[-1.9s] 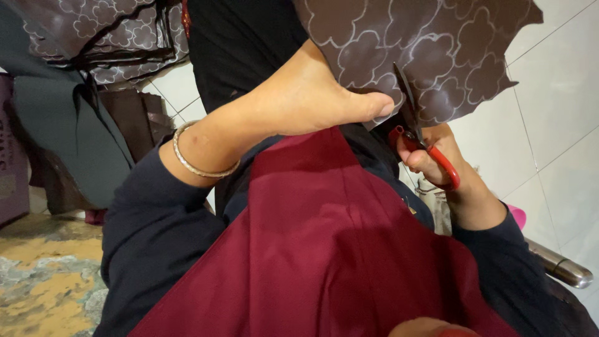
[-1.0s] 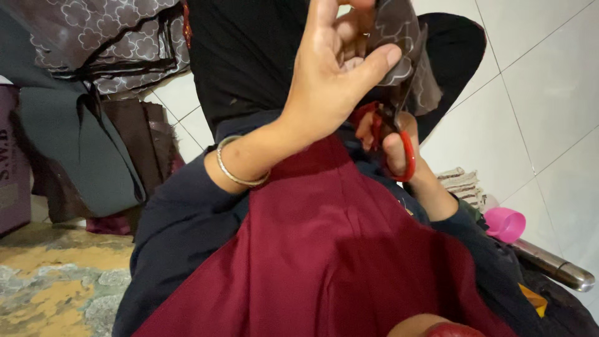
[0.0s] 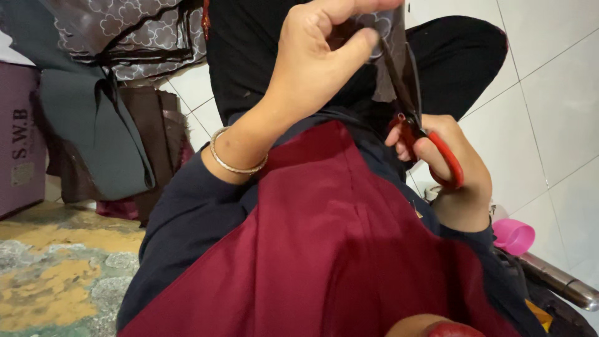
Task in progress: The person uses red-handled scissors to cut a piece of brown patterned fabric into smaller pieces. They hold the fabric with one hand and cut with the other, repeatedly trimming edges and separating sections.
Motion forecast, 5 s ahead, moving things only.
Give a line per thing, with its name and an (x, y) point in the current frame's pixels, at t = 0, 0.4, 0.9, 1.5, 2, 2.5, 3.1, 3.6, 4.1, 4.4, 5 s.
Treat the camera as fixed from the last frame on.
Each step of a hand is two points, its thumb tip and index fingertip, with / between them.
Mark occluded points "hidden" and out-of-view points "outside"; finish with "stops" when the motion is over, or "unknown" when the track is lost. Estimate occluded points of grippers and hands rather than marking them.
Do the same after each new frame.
red-handled scissors: (413, 124) (428, 130) (416, 130) (409, 131) (403, 134) (407, 136) (412, 142) (410, 145) (409, 149) (417, 149) (418, 134)
brown flower-patterned fabric sheet: (391, 47) (378, 47) (384, 46) (417, 44) (418, 38) (426, 40) (432, 49) (436, 54) (442, 56) (440, 53) (405, 58)
left hand: (369, 32)/(393, 0) (368, 40)/(386, 5) (369, 50)/outside (378, 59)/(400, 9) (389, 59)/(398, 7) (394, 70)/(409, 13) (396, 84)/(419, 27) (390, 85)/(415, 32) (389, 89)/(422, 41) (382, 80)/(415, 31) (364, 65)/(399, 12)
right hand: (420, 144)/(395, 142) (447, 147)/(408, 143) (435, 150)/(401, 161) (416, 148)/(388, 152) (415, 156)/(379, 159) (416, 160)/(396, 161) (416, 167)/(404, 159) (430, 164)/(392, 163) (425, 169)/(401, 169) (445, 173)/(404, 154) (434, 162)/(414, 160)

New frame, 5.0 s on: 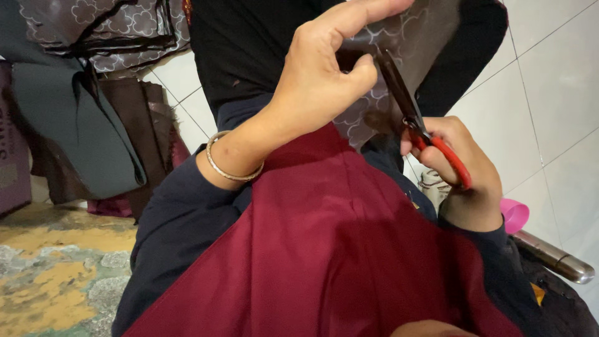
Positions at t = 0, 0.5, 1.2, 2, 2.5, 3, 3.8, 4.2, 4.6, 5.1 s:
red-handled scissors: (416, 128) (428, 135) (431, 141) (432, 140) (436, 139) (436, 136) (442, 132) (446, 126) (449, 129) (436, 127)
brown flower-patterned fabric sheet: (404, 54) (425, 51) (434, 61) (455, 50) (465, 51) (458, 46) (422, 50) (418, 48) (416, 49) (431, 52)
left hand: (361, 62)/(397, 5) (365, 73)/(399, 14) (370, 91)/(417, 30) (367, 97)/(427, 27) (368, 98)/(438, 28) (372, 92)/(437, 18) (373, 80)/(419, 7) (375, 74)/(414, 9) (376, 84)/(425, 10) (374, 93)/(418, 9)
right hand: (434, 159)/(412, 153) (446, 161)/(424, 163) (441, 172)/(415, 150) (446, 175)/(420, 155) (438, 170)/(440, 156) (451, 169)/(431, 157) (457, 167)/(435, 156) (465, 165)/(443, 156) (464, 165)/(442, 156) (443, 163)/(429, 147)

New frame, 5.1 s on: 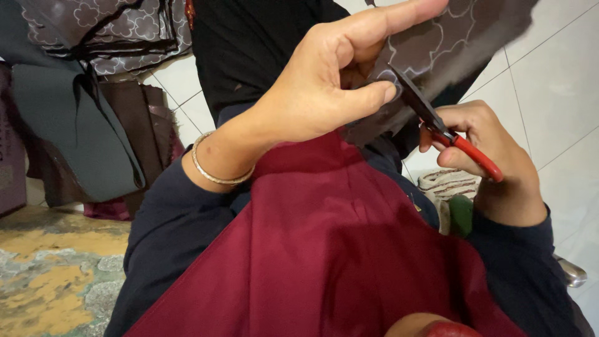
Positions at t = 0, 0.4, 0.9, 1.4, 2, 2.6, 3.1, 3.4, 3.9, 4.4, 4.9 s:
red-handled scissors: (438, 129) (432, 128) (429, 130) (430, 129) (433, 126) (431, 121) (477, 64) (485, 67) (444, 80) (402, 95) (400, 96)
brown flower-patterned fabric sheet: (435, 54) (441, 58) (443, 59) (447, 62) (445, 62) (417, 62) (282, 48) stops
small brown fabric flower piece: hidden hidden hidden hidden hidden hidden (390, 91) (399, 91) (395, 59) (388, 49) (387, 53)
left hand: (378, 94)/(422, 11) (381, 100)/(427, 20) (384, 100)/(426, 26) (381, 103)/(429, 31) (372, 100)/(432, 22) (369, 80)/(385, 16) (398, 89)/(408, 35) (399, 79)/(407, 55) (386, 60)/(387, 42) (388, 54)/(386, 28) (393, 63)/(386, 39)
right hand: (446, 165)/(431, 149) (437, 166)/(416, 146) (436, 165)/(434, 152) (437, 163)/(439, 154) (446, 160)/(447, 152) (465, 151)/(438, 148) (407, 105)/(424, 98) (413, 94)/(431, 94) (402, 111)/(404, 85) (405, 147)/(371, 100) (402, 151)/(368, 102)

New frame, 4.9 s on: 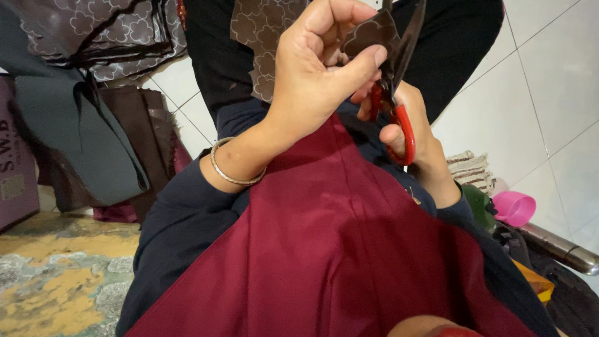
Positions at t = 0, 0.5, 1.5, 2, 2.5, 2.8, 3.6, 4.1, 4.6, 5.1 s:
red-handled scissors: (390, 84) (390, 84) (393, 90) (394, 91) (390, 87) (388, 84) (386, 77) (454, 49) (472, 48) (396, 83)
small brown fabric flower piece: (372, 39) (373, 41) (364, 39) (362, 41) (359, 37) (359, 36) (363, 36) (370, 64) (384, 56) (340, 31)
left hand: (379, 49)/(370, 24) (378, 52)/(365, 27) (370, 48)/(360, 20) (370, 48)/(361, 22) (366, 43)/(356, 18) (366, 44)/(354, 21) (367, 42)/(358, 22) (369, 76)/(366, 61) (397, 81)/(372, 41) (350, 39)/(351, 23)
right hand: (392, 140)/(360, 93) (395, 141)/(359, 92) (414, 137)/(368, 105) (420, 138)/(379, 112) (412, 131)/(373, 108) (408, 128)/(375, 111) (403, 122)/(373, 109) (387, 70)/(403, 51) (401, 60)/(419, 50) (377, 111)/(373, 97)

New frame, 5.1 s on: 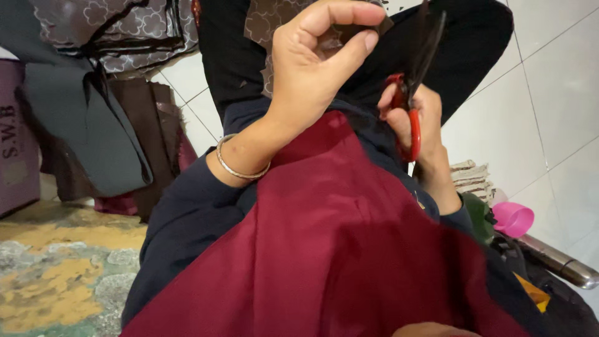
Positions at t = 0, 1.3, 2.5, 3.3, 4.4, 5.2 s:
red-handled scissors: (410, 86) (397, 107) (400, 90) (397, 87) (397, 91) (397, 97)
small brown fabric flower piece: (360, 31) (368, 26) (384, 53) (383, 49) (385, 49) (381, 60)
left hand: (369, 39)/(371, 24) (377, 38)/(376, 12) (390, 62)/(391, 40) (383, 57)/(380, 49) (389, 64)/(388, 53) (387, 71)/(383, 62)
right hand: (390, 113)/(385, 100) (380, 133)/(394, 127) (403, 128)/(378, 98) (405, 123)/(375, 87) (411, 131)/(370, 99) (409, 133)/(375, 117)

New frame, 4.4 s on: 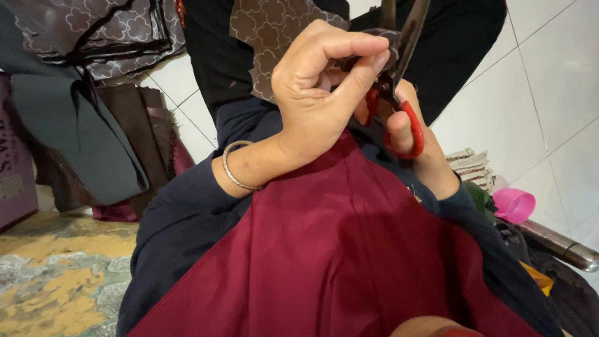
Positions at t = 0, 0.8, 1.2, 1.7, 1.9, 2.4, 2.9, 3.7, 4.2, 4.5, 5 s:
red-handled scissors: (388, 86) (389, 92) (427, 72) (447, 63) (422, 66) (389, 98) (390, 101) (390, 98) (400, 91) (388, 89) (386, 90)
small brown fabric flower piece: (374, 45) (371, 56) (374, 57) (393, 59) (366, 44) (340, 20) (343, 16) (340, 12) (362, 38) (367, 46) (365, 49)
left hand: (379, 60)/(377, 49) (377, 67)/(373, 58) (376, 69)/(372, 22) (385, 66)/(392, 53) (365, 46)/(369, 36) (345, 28)/(339, 1) (350, 27)/(343, 0) (349, 27)/(340, 4) (370, 49)/(359, 27) (377, 56)/(364, 34) (374, 58)/(360, 39)
right hand: (404, 126)/(363, 95) (402, 128)/(369, 113) (407, 104)/(382, 83) (400, 80)/(389, 82) (400, 89)/(382, 82) (373, 123)/(378, 109) (371, 132)/(381, 119) (385, 134)/(380, 119) (404, 130)/(370, 100) (395, 131)/(363, 98) (395, 130)/(363, 101)

